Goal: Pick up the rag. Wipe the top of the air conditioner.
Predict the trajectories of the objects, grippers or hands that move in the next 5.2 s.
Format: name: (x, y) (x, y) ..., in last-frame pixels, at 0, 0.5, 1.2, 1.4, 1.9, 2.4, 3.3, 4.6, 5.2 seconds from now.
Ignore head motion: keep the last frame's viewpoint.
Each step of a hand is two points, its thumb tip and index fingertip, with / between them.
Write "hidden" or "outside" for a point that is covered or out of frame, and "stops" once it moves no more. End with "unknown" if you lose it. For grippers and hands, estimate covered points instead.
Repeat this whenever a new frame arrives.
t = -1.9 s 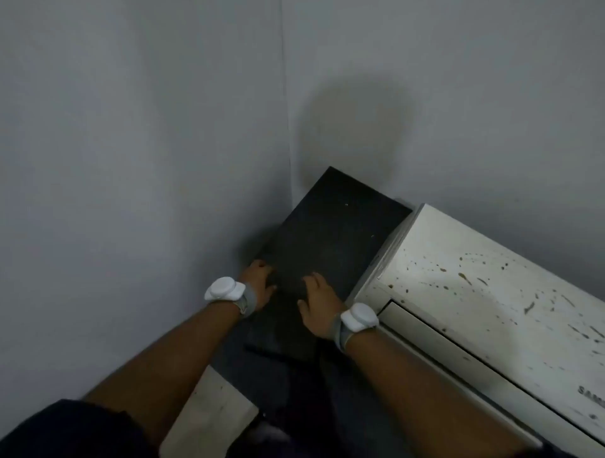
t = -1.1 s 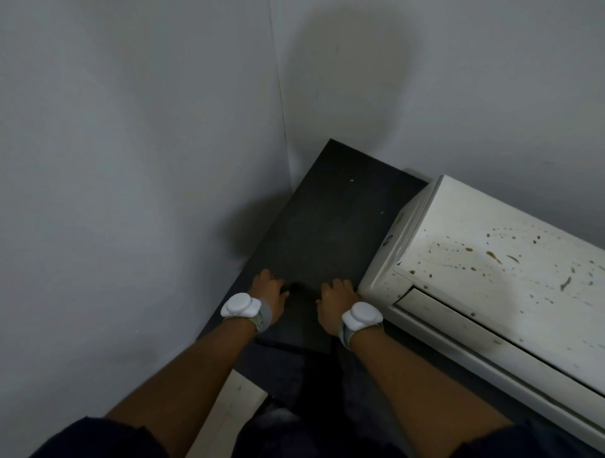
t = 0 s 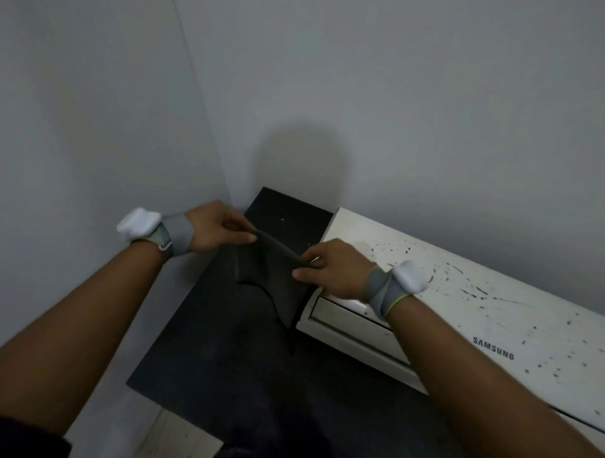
dark gray rag: (274, 269) (392, 162) (389, 256) (385, 254) (382, 242) (373, 230) (358, 282) (400, 244) (370, 238)
left hand: (253, 240)/(258, 236) (361, 139)/(360, 129) (339, 269)/(344, 262) (344, 248)/(345, 237) (328, 245)/(324, 223) (326, 214)/(338, 234) (329, 220)/(327, 230) (346, 272)/(341, 242) (308, 208)/(314, 220)
right hand: (292, 270)/(295, 266) (420, 164)/(419, 161) (387, 300)/(386, 294) (381, 276)/(383, 265) (343, 249)/(349, 228) (340, 226)/(347, 212) (323, 298)/(327, 269) (363, 243)/(371, 224) (332, 240)/(340, 224)

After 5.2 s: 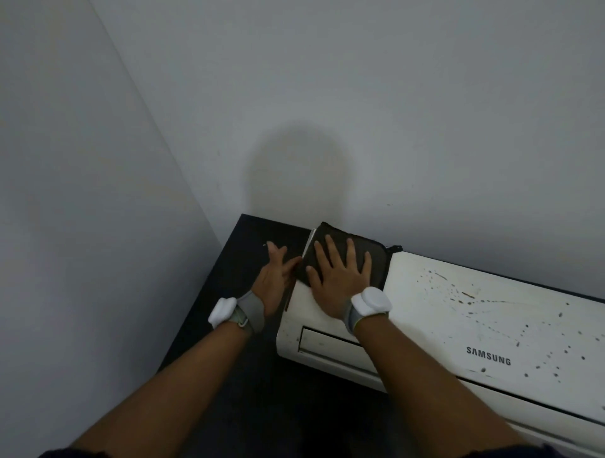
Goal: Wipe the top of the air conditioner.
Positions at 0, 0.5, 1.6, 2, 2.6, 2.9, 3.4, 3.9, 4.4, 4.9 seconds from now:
dark gray rag: (344, 262) (331, 307) (385, 263) (407, 290) (428, 339) (424, 303) (443, 275) (492, 307) (503, 364) (480, 318)
left hand: (276, 241)/(289, 247) (269, 241)/(290, 247) (309, 275)/(302, 258) (346, 298)/(339, 266) (374, 308)/(373, 278) (374, 308)/(372, 279) (375, 310)/(370, 280) (393, 313)/(380, 279) (423, 326)/(415, 291) (420, 323)/(416, 291)
right hand: (309, 266)/(317, 246) (299, 329)/(297, 297) (352, 258)/(363, 238) (374, 286)/(384, 264) (395, 348)/(401, 313) (392, 305)/(395, 276) (414, 265)/(417, 246) (459, 298)/(466, 274) (468, 374)/(468, 333) (444, 316)/(447, 288)

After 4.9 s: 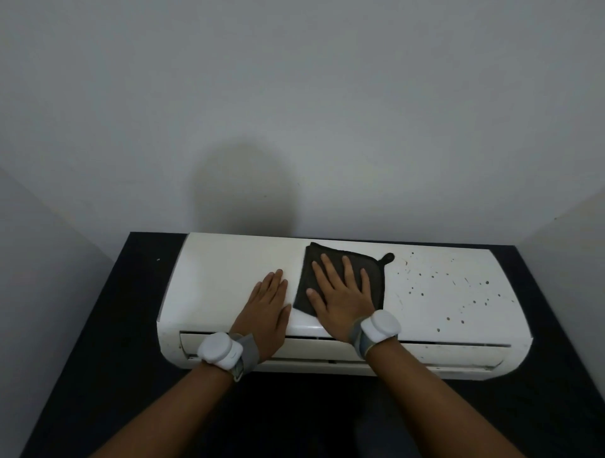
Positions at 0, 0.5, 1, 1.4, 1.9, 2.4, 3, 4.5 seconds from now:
dark gray rag: (341, 282) (348, 277) (288, 266) (319, 305) (325, 256) (241, 255) (205, 300) (344, 263)
left hand: (289, 300)/(284, 272) (256, 298)/(257, 271) (214, 300)/(213, 274) (205, 299)/(204, 273) (184, 297)/(178, 272) (167, 285)/(179, 274) (152, 279)/(174, 286) (298, 306)/(286, 282)
right hand: (310, 288)/(316, 263) (321, 285)/(322, 258) (257, 273)/(261, 250) (295, 324)/(291, 291) (295, 255)/(304, 234) (206, 257)/(221, 234) (169, 320)/(168, 287) (316, 263)/(320, 243)

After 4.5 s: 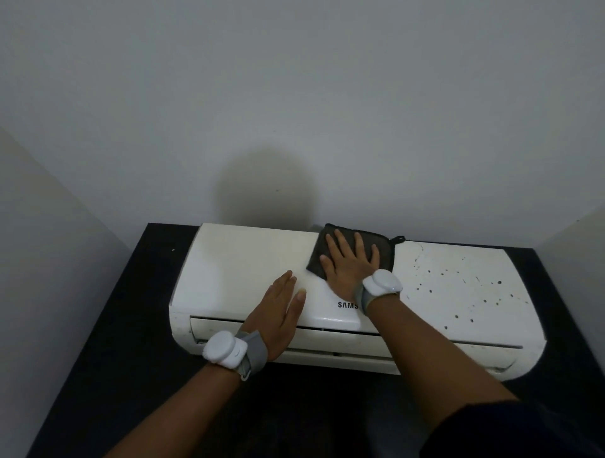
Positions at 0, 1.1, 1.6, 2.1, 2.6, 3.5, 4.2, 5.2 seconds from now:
dark gray rag: (352, 256) (436, 258) (424, 290) (464, 309) (423, 324) (406, 286) (402, 282) (354, 293)
left hand: (302, 295)/(292, 272) (362, 293)/(347, 269) (372, 294)/(354, 269) (369, 300)/(356, 275) (374, 306)/(356, 277) (369, 302)/(356, 276) (370, 301)/(358, 275) (325, 281)/(310, 258)
right hand: (324, 255)/(328, 236) (411, 251)/(411, 234) (397, 293)/(399, 269) (434, 308)/(438, 284) (397, 339)/(394, 306) (373, 286)/(369, 265) (364, 284)/(365, 262) (320, 312)/(310, 284)

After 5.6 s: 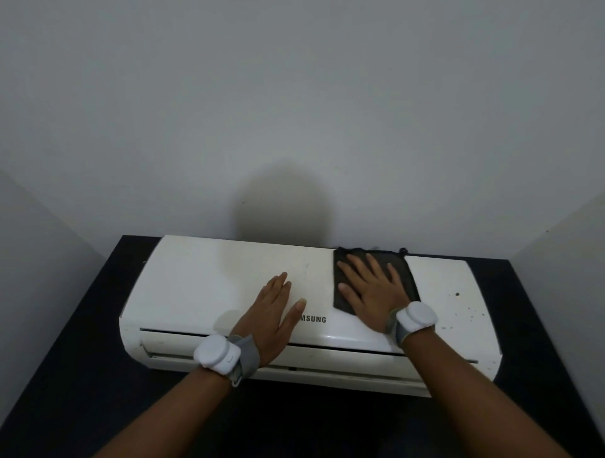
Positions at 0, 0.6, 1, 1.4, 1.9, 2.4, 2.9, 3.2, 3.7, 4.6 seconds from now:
dark gray rag: (374, 282) (411, 304) (401, 316) (313, 308) (355, 314) (401, 296) (432, 274) (452, 286) (458, 332) (379, 267)
left hand: (300, 303)/(289, 277) (330, 317)/(320, 291) (309, 304)/(302, 282) (276, 288)/(277, 270) (301, 299)/(297, 276) (331, 320)/(324, 287) (335, 323)/(330, 289) (337, 322)/(329, 289) (337, 323)/(330, 288) (298, 315)/(286, 278)
right hand: (343, 282)/(340, 260) (380, 303)/(380, 277) (361, 315)/(368, 292) (269, 325)/(282, 291) (319, 333)/(326, 296) (371, 293)/(379, 265) (405, 263)/(410, 247) (427, 278)/(438, 258) (428, 326)/(447, 302) (346, 257)/(361, 242)

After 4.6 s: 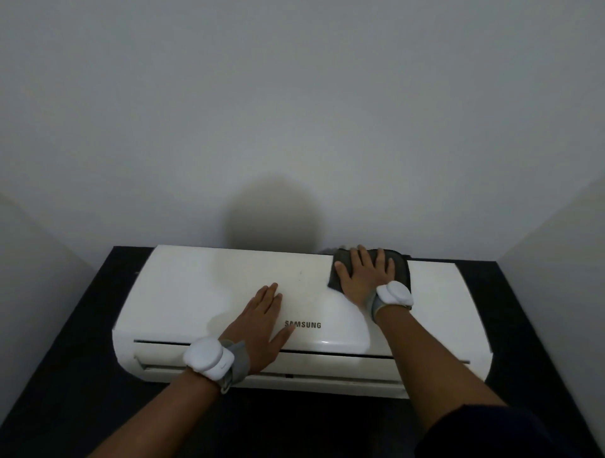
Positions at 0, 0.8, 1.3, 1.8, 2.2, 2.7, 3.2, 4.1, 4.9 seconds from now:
dark gray rag: (371, 272) (331, 331) (424, 295) (368, 277) (236, 269) (169, 299) (175, 318) (197, 301) (293, 299)
left hand: (292, 320)/(279, 284) (221, 326)/(209, 293) (176, 325)/(164, 296) (157, 314)/(144, 287) (142, 310)/(132, 284) (115, 310)/(110, 279) (109, 313)/(107, 279) (124, 302)/(122, 270) (191, 295)/(188, 265)
right hand: (338, 263)/(352, 247) (302, 342)/(307, 308) (394, 283)/(416, 273) (332, 259)/(359, 252) (198, 260)/(224, 242) (122, 310)/(137, 285) (139, 338)/(145, 306) (166, 321)/(166, 292) (265, 307)/(268, 277)

